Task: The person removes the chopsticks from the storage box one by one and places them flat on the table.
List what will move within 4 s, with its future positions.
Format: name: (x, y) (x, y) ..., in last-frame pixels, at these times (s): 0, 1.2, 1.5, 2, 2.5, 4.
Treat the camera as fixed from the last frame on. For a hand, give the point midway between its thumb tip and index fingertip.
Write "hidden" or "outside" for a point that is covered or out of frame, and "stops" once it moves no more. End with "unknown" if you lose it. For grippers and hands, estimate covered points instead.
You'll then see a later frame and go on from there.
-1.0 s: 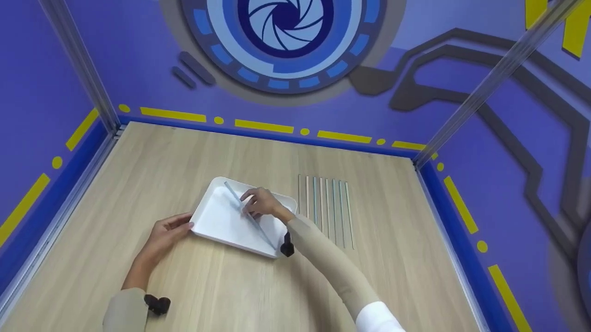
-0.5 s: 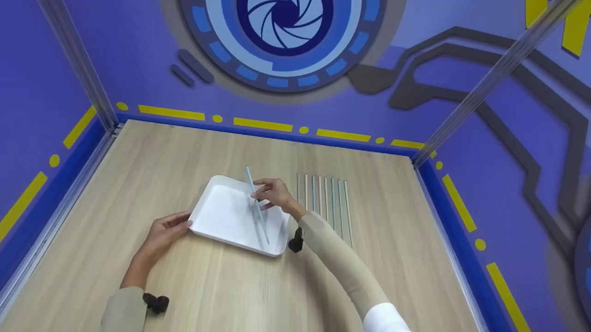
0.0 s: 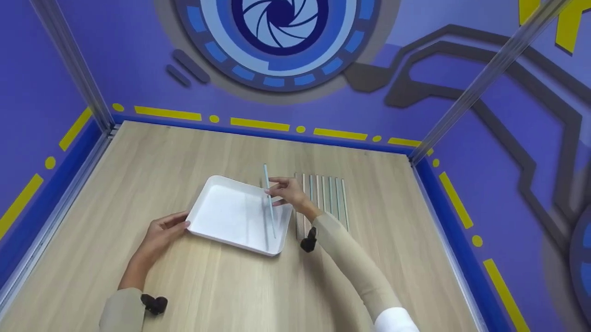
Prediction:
light blue chopstick: (270, 201) (319, 201) (328, 202) (341, 205) (350, 208) (352, 212)
right hand: (271, 188) (321, 188) (331, 188) (343, 191) (353, 194) (354, 202)

